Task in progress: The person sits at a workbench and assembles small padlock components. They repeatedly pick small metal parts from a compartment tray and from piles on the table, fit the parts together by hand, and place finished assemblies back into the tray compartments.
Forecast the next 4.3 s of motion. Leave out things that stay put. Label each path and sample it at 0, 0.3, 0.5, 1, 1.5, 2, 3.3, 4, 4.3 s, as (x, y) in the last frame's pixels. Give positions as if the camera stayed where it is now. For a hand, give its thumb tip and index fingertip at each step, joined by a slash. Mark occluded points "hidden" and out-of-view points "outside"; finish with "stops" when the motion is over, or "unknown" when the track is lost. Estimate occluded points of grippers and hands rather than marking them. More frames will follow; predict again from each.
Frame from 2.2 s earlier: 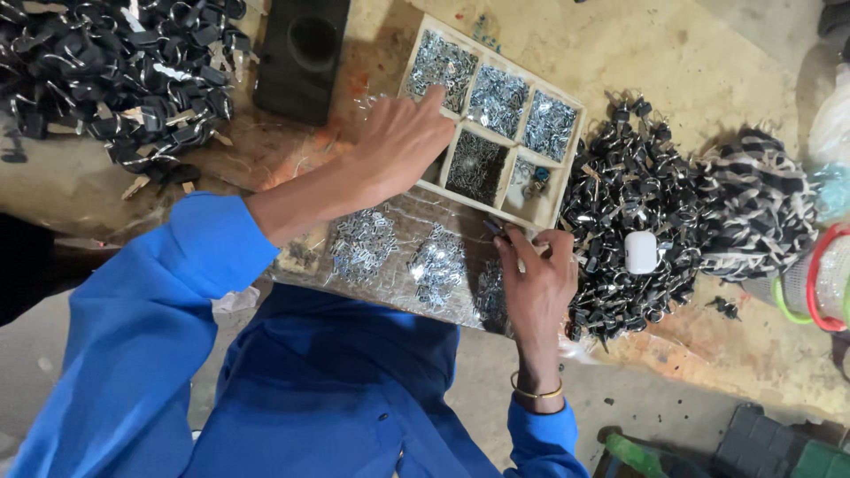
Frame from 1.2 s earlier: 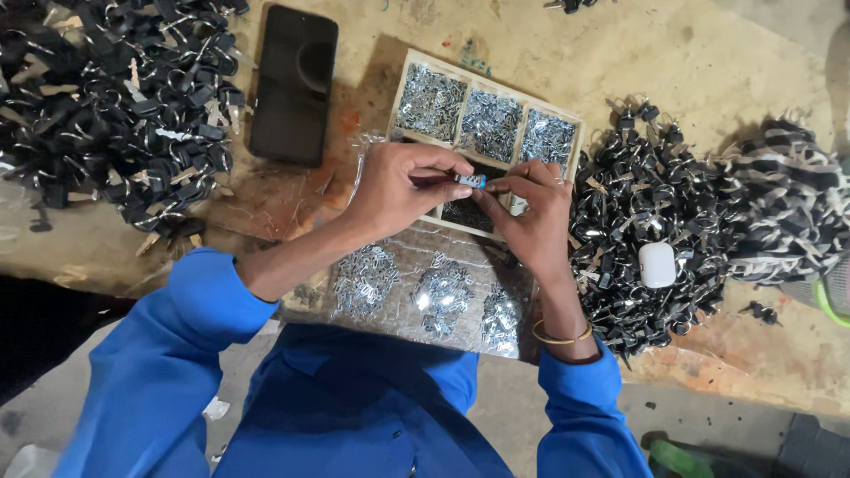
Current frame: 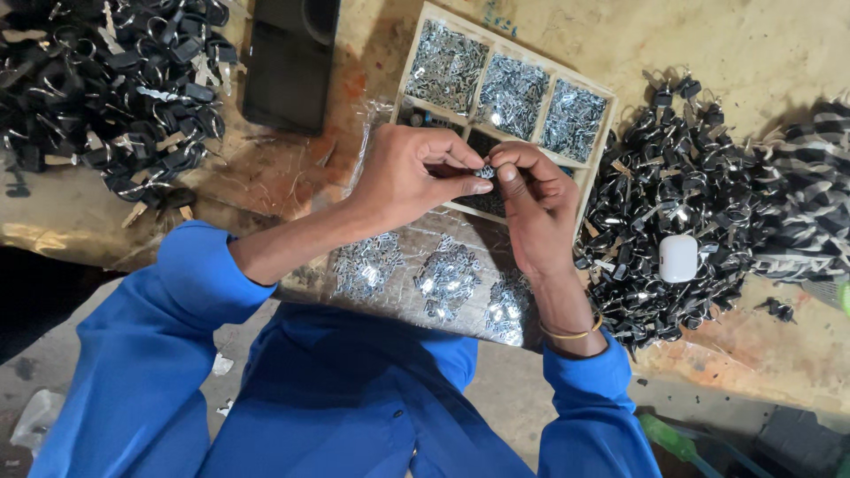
right hand: (504, 172)/(498, 163) (503, 172)/(499, 167) (499, 173)/(495, 167) (507, 172)/(500, 164) (495, 173)/(490, 165) (493, 180)/(490, 166) (487, 181)/(487, 173) (489, 182)/(491, 174) (505, 178)/(507, 163)

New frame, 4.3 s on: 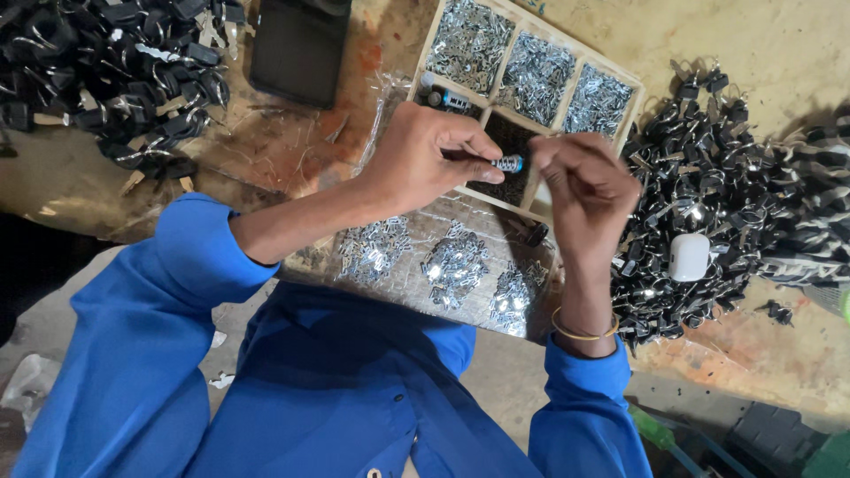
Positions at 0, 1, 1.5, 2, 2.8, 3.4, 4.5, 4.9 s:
right hand: (525, 164)/(530, 148) (512, 160)/(510, 150) (517, 162)/(513, 140) (523, 155)/(525, 149) (521, 160)/(524, 149) (513, 165)/(518, 154) stops

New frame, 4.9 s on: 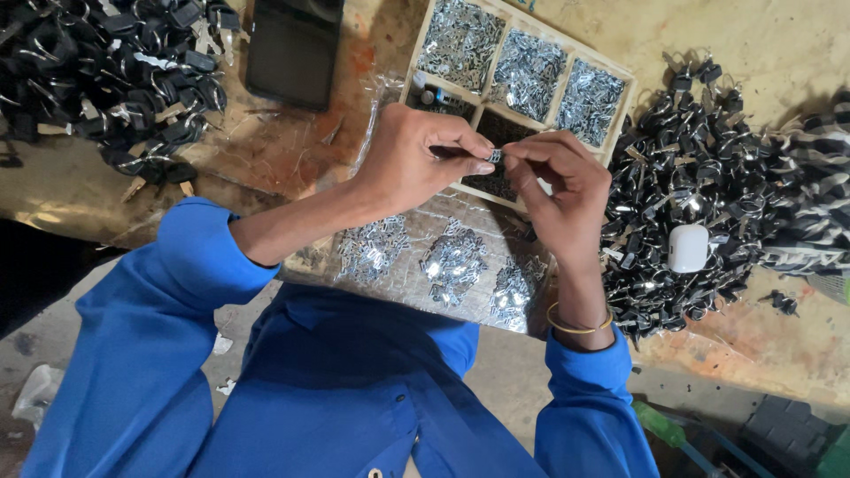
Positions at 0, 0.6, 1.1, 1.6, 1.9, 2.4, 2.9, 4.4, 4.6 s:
small metal lock cylinder with blue end: (493, 155) (494, 152) (442, 256) (398, 327) (400, 327) (408, 320) (412, 317) (405, 315) (402, 319)
left hand: (487, 166)/(483, 151) (484, 158)/(478, 145) (427, 265)/(424, 254) (389, 337)/(388, 314) (390, 336)/(389, 318) (398, 331)/(396, 315) (400, 333)/(398, 317) (389, 330)/(389, 316) (388, 335)/(387, 326)
right hand: (510, 161)/(509, 147) (543, 242)/(551, 231) (463, 319)/(474, 309) (434, 343)/(447, 329) (435, 342)/(445, 331) (444, 336)/(452, 333) (421, 331)/(435, 324) (410, 330)/(428, 313) (410, 335)/(422, 321)

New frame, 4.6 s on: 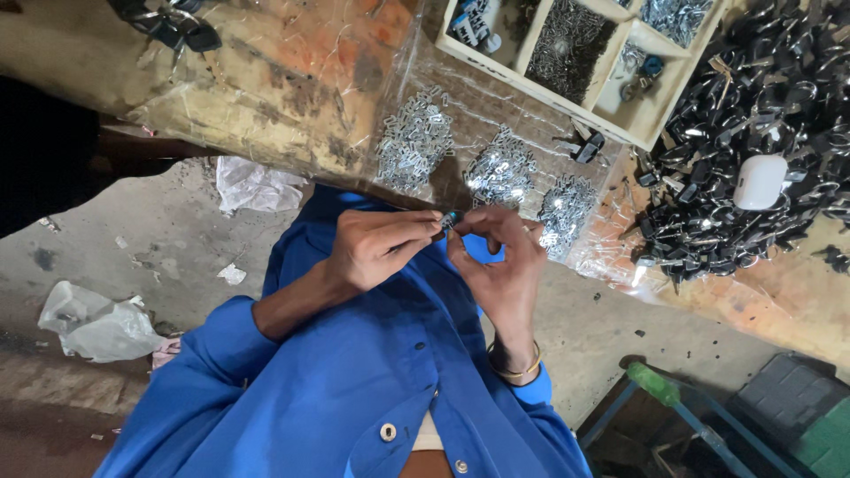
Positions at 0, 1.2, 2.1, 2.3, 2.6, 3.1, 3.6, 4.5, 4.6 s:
right hand: (455, 239)/(470, 224) (459, 233)/(460, 210) (468, 239)/(476, 235) (468, 233)/(475, 230) (480, 230)/(486, 224) (452, 251)/(468, 247) (426, 242)/(431, 231) (432, 240)/(435, 220) (430, 239)/(435, 217)

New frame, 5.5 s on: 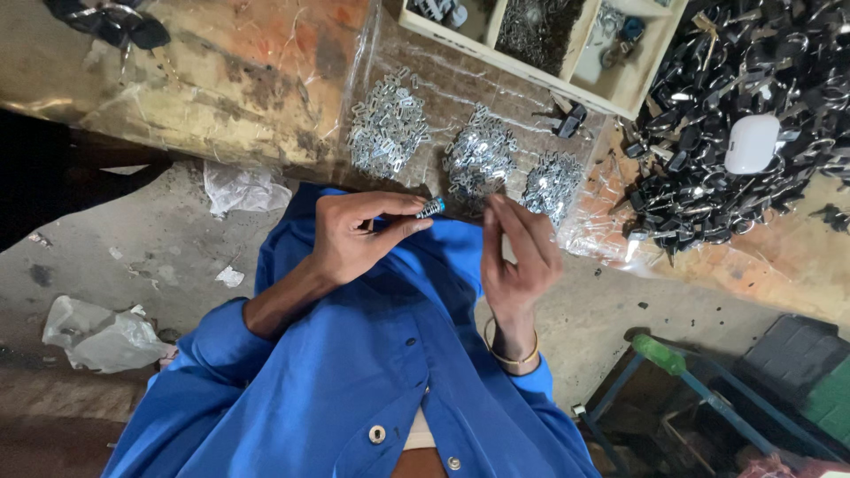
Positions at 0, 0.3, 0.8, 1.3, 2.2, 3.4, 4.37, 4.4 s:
small metal lock cylinder with blue end: (430, 208) (435, 212) (438, 214) (441, 210) (446, 215) (439, 212) (445, 218) (447, 220)
left hand: (422, 222)/(418, 202) (426, 225)/(420, 207) (428, 227)/(422, 210) (431, 228)/(427, 207) (425, 231)/(431, 219) (429, 227)/(421, 207) (429, 231)/(430, 222) (430, 232)/(431, 223)
right hand: (491, 210)/(497, 201) (504, 233)/(518, 223) (487, 234)/(495, 228) (453, 233)/(455, 221) (448, 235)/(469, 213) (494, 235)/(499, 234) (441, 236)/(464, 207) (441, 236)/(463, 205)

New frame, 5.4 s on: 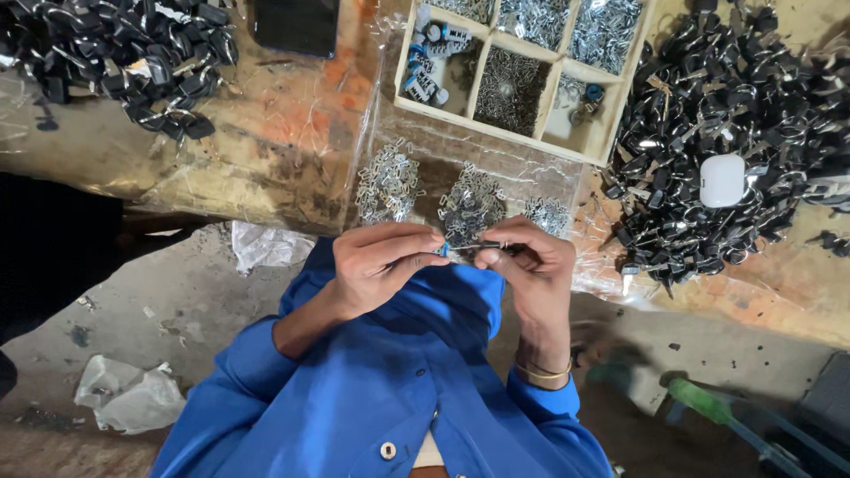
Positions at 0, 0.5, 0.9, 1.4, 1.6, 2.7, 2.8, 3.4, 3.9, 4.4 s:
pair of black-headed keys on a ring: (489, 247) (471, 255) hidden hidden hidden hidden hidden hidden hidden hidden
second pair of black-headed keys: hidden hidden hidden hidden hidden (593, 188) (562, 185) (540, 171) (551, 166) (551, 166)
second metal lock cylinder with blue end: hidden hidden hidden hidden (432, 80) (482, 45) (484, 43) (500, 58) (510, 66) (520, 47)
left hand: (441, 259)/(435, 238) (439, 264)/(433, 243) (436, 289)/(429, 268) (430, 149)/(420, 137) (426, 91)/(426, 73) (497, 62)/(486, 42) (501, 60)/(491, 37) (509, 75)/(514, 47) (501, 79)/(508, 48) (505, 57)/(511, 27)
right hand: (485, 255)/(490, 237) (453, 257)/(460, 240) (643, 189)/(670, 166) (624, 228)/(640, 222) (625, 234)/(640, 231) (634, 184)/(642, 164) (583, 179)/(581, 165) (537, 189)/(531, 170) (521, 106)/(530, 93) (532, 69)/(543, 49)

